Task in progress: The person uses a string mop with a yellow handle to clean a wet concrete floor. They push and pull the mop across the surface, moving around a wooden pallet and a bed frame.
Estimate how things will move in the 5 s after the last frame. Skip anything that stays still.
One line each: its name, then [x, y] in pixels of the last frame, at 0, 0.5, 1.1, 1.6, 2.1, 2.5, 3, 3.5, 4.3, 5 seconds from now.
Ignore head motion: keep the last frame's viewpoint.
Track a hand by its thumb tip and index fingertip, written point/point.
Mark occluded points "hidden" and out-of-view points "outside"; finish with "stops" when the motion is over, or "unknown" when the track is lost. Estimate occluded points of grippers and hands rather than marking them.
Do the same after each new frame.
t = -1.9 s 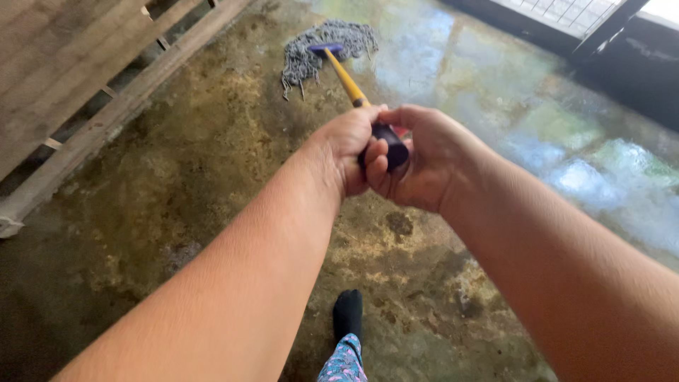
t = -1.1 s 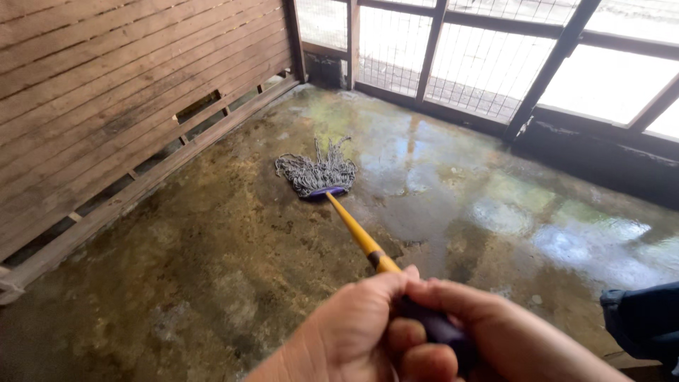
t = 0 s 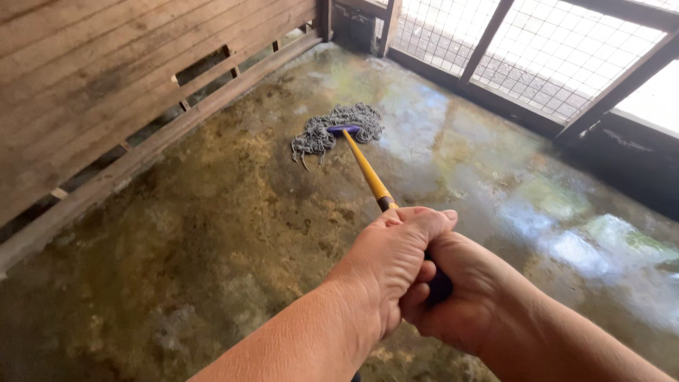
string mop with yellow handle: [365, 167] [382, 97] [409, 70] [406, 22] [427, 45] [397, 4] outside [388, 2] outside outside
left hand: [449, 212]/[435, 220] [432, 135]/[425, 142] [470, 103]/[464, 113] [449, 52]/[442, 58] [487, 87]/[483, 96] [446, 29]/[443, 33] [403, 0]/[400, 7] [444, 25]/[438, 40] [411, 21]/[409, 29] [404, 13]/[403, 19]
right hand: [403, 211]/[400, 227] [406, 145]/[402, 152] [437, 133]/[421, 128] [421, 65]/[423, 68] [441, 97]/[445, 100] [419, 43]/[420, 42] [384, 9]/[385, 12] [410, 44]/[412, 47] [392, 34]/[395, 38] [387, 30]/[389, 32]

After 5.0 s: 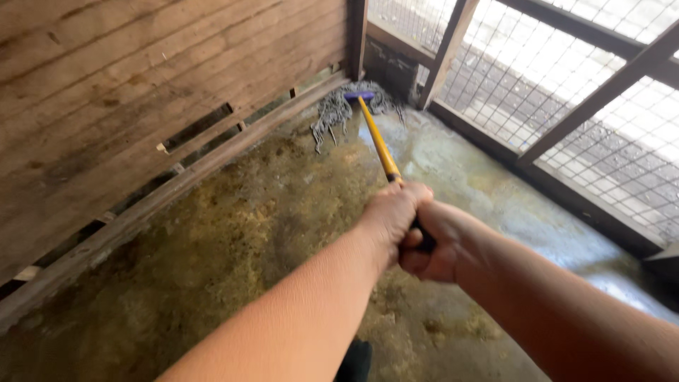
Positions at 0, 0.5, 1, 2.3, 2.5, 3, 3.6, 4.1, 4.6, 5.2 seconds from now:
string mop with yellow handle: [377, 138] [396, 208] [448, 310] [360, 178] [366, 228] outside [372, 208] [377, 175] outside outside
left hand: [428, 185]/[427, 192] [466, 296]/[462, 300] outside [414, 250]/[412, 260] [420, 337]/[419, 347] outside [450, 281]/[438, 287] [451, 209]/[442, 223] outside outside
right hand: [398, 196]/[399, 209] [426, 294]/[428, 320] outside [386, 252]/[381, 276] [389, 335]/[381, 371] outside [412, 272]/[404, 302] [413, 210]/[395, 220] outside outside

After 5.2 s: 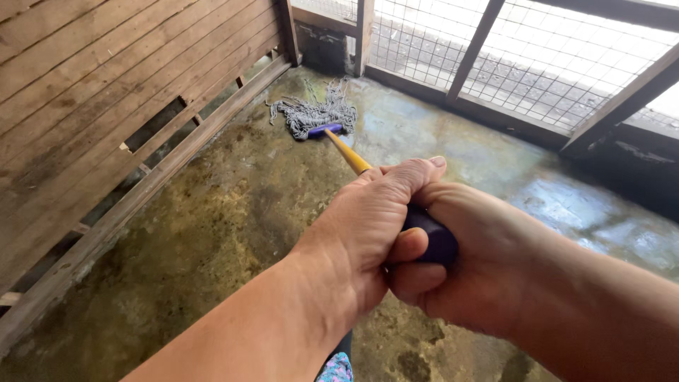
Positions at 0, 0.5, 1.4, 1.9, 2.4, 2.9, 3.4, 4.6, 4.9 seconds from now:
string mop with yellow handle: [346, 151] [325, 97] [381, 175] [413, 241] [353, 129] [354, 109] [393, 211] [368, 146] [374, 159]
left hand: [433, 155]/[423, 176] [377, 128]/[373, 137] [481, 256]/[465, 261] [536, 375]/[512, 372] [409, 193]/[402, 200] [404, 157]/[397, 162] [512, 330]/[483, 324] [408, 205]/[395, 216] [422, 230]/[409, 240]
right hand: [393, 185]/[384, 197] [355, 137]/[352, 146] [443, 259]/[442, 269] [478, 348]/[474, 363] [383, 198]/[377, 203] [380, 155]/[375, 160] [467, 314]/[464, 336] [377, 183]/[363, 200] [398, 219]/[390, 223]

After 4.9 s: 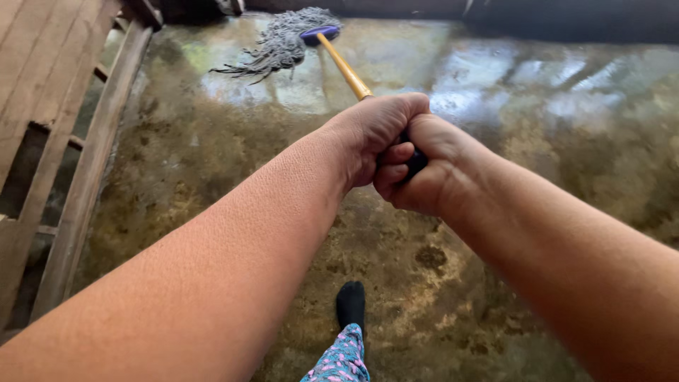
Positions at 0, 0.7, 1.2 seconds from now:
string mop with yellow handle: [339, 63] [436, 260] [450, 175]
left hand: [428, 111]/[419, 128] outside [562, 308]/[555, 307]
right hand: [390, 120]/[387, 126] outside [488, 297]/[504, 318]

